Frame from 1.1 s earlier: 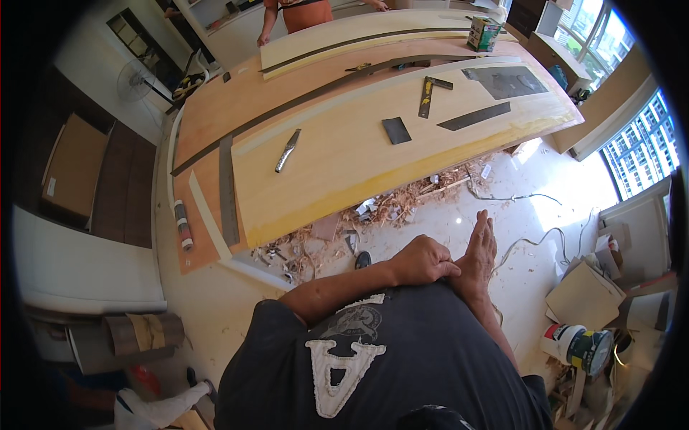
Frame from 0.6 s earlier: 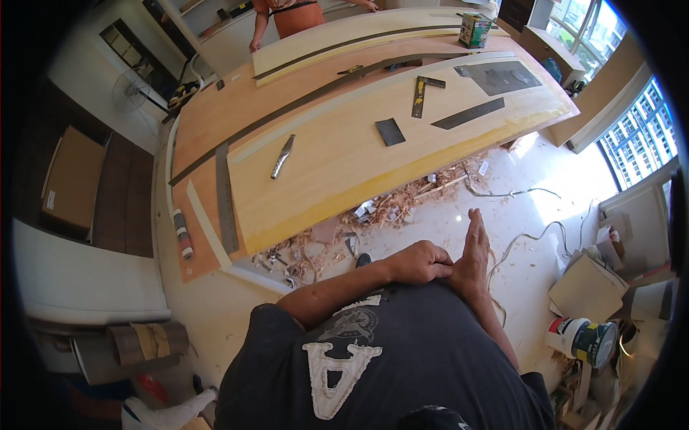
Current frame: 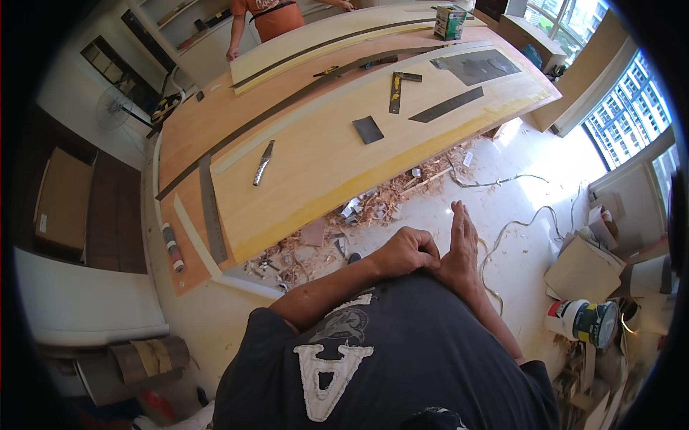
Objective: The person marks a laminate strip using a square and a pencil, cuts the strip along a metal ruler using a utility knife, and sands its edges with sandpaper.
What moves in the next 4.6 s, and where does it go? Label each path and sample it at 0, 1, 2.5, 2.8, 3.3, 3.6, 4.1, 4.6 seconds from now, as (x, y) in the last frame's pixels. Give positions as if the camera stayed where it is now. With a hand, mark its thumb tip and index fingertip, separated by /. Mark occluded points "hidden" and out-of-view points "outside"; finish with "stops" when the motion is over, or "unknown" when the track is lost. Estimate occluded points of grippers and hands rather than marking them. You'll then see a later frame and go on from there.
left hand: (435, 261)/(436, 258) (442, 264)/(440, 262) (435, 264)/(431, 265) (432, 259)/(431, 260) (432, 257)/(446, 245) (431, 258)/(440, 250) (415, 244)/(415, 246) (367, 252)/(364, 255)
right hand: (426, 251)/(461, 201) (430, 253)/(466, 208) (427, 251)/(455, 207) (425, 255)/(454, 208) (414, 264)/(433, 205) (410, 266)/(438, 204) (433, 251)/(446, 231) (435, 253)/(438, 244)

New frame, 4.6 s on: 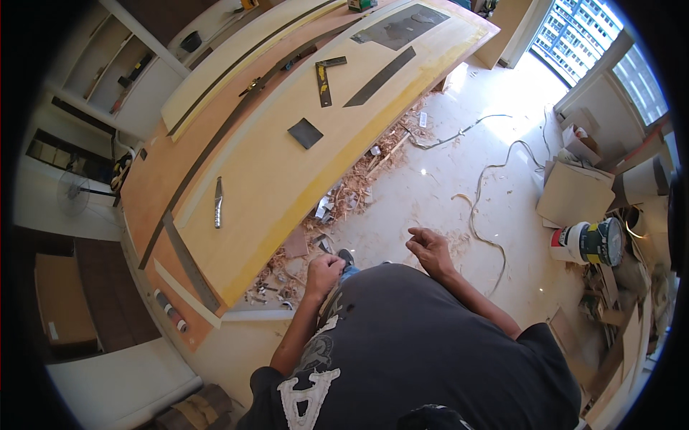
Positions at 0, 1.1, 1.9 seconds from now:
long metal ruler: (188, 266) (175, 259) (178, 259)
left hand: (342, 259)/(341, 262) (208, 292)/(200, 295) (211, 286)/(202, 291)

